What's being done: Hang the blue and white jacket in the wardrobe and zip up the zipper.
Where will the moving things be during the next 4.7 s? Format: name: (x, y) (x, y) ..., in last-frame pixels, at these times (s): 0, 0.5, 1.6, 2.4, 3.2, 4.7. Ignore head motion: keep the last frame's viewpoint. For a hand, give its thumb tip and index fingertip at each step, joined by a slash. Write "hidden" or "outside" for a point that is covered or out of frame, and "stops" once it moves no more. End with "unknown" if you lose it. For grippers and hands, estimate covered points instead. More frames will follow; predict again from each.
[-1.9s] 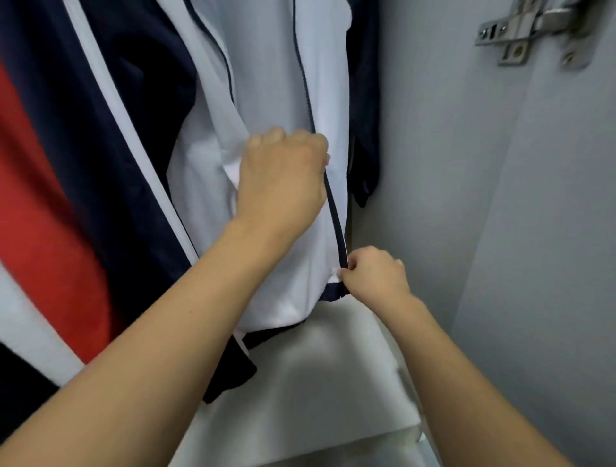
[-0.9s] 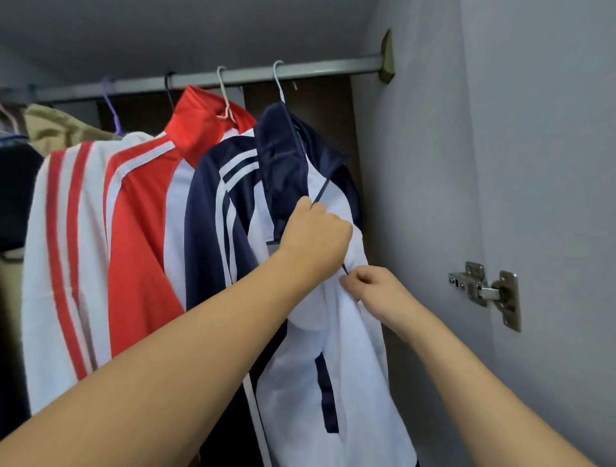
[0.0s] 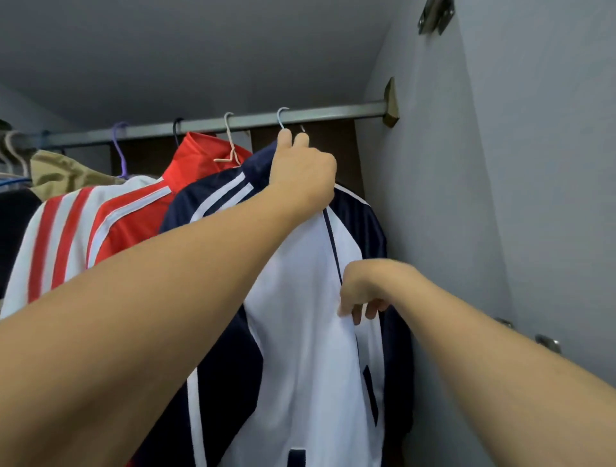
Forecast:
blue and white jacket: (298, 318) (287, 268) (253, 184) (249, 159) (249, 159) hidden
left hand: (320, 175)/(319, 181) (303, 151)/(298, 154) (300, 145)/(296, 139) outside unknown
right hand: (340, 309)/(352, 316) (319, 242)/(325, 247) (325, 181)/(329, 165) outside unknown

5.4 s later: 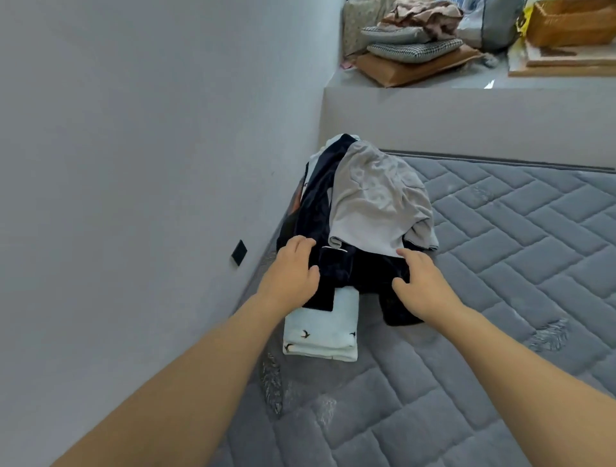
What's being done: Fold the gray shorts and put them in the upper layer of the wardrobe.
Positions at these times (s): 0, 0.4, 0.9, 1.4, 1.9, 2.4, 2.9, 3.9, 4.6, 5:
gray shorts: (380, 200) (380, 200) (380, 200) (373, 220) (391, 255) outside outside outside outside outside
left hand: (314, 264)/(312, 239) (344, 247)/(349, 237) (344, 267)/(349, 255) (343, 266)/(349, 254) (375, 314)/(380, 316) outside (431, 422)/(421, 406) (477, 414)/(465, 394) (487, 397)/(483, 406) (576, 374)/(530, 332)
right hand: (397, 279)/(398, 248) (378, 256)/(381, 238) (383, 268)/(379, 252) (383, 267)/(380, 253) (431, 288)/(430, 303) outside (503, 404)/(536, 383) (561, 462)/(537, 440) outside outside

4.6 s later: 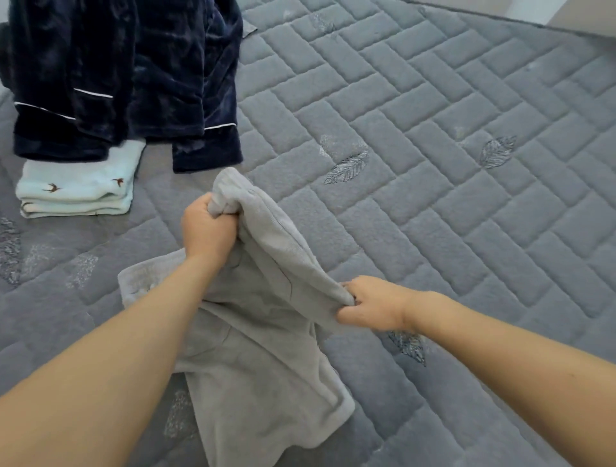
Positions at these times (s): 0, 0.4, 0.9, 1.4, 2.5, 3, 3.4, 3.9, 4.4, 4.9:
gray shorts: (260, 323) (332, 285) (318, 275) (307, 278) (374, 260) (386, 287) (378, 305) (380, 316) (382, 319) (363, 305)
left hand: (229, 210)/(225, 222) (334, 183)/(304, 148) (233, 236)/(223, 232) (203, 227)/(200, 234) (322, 223)/(293, 227) (361, 349)/(369, 359) (387, 394)/(380, 353) (315, 431)/(354, 406) (365, 420)/(358, 421) (301, 269)/(296, 267)
right hand: (339, 317)/(359, 315) (433, 254)/(440, 256) (288, 308)/(297, 283) (202, 353)/(248, 338) (462, 283)/(461, 277) (444, 322)/(451, 334) (444, 355)/(451, 352) (452, 360)/(459, 368) (450, 387)/(445, 393) (430, 255)/(418, 271)

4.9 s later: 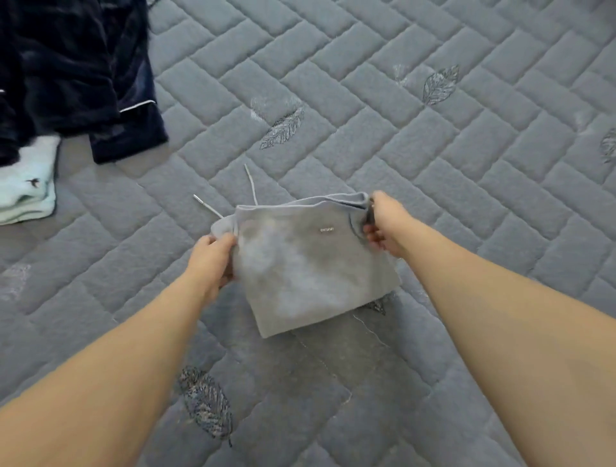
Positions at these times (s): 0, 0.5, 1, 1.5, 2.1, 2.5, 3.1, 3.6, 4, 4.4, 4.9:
gray shorts: (308, 265) (306, 269) (399, 272) hidden hidden hidden hidden hidden hidden hidden hidden
left hand: (239, 239)/(237, 239) (259, 241)/(239, 251) (383, 225)/(365, 229) unknown
right hand: (368, 201)/(358, 220) (313, 229)/(325, 226) (463, 267)/(451, 265) unknown

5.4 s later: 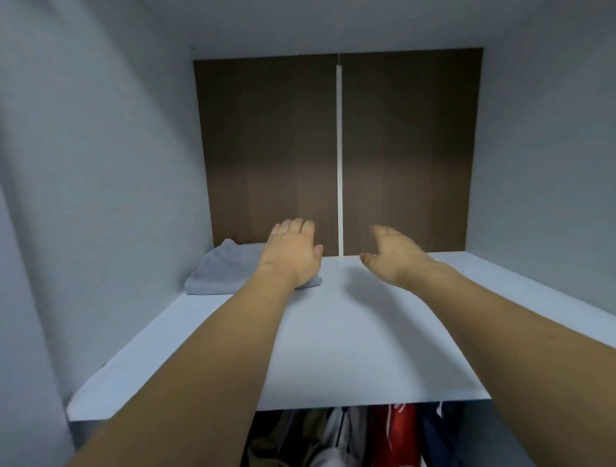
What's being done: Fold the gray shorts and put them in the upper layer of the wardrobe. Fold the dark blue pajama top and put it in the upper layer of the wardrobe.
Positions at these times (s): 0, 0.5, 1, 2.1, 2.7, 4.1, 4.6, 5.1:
left hand: (317, 243)/(308, 221) (492, 271)/(476, 227) unknown
right hand: (364, 252)/(373, 227) outside unknown

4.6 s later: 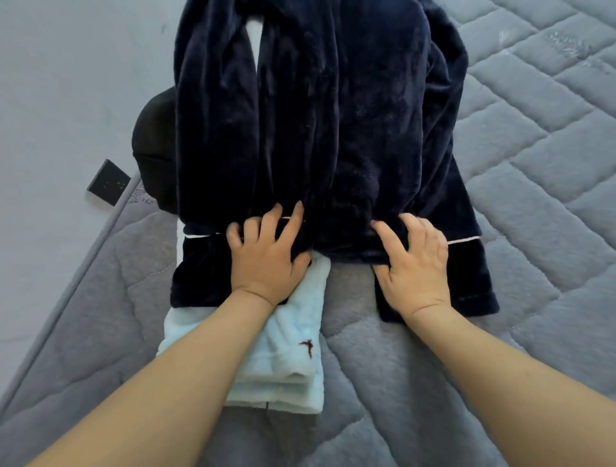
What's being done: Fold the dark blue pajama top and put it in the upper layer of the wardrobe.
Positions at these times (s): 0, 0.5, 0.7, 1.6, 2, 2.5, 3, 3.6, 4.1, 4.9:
left hand: (305, 248)/(293, 207) outside outside outside outside outside outside unknown
right hand: (378, 257)/(380, 221) outside outside outside (286, 466)/(322, 408) (176, 418)/(204, 376) outside unknown

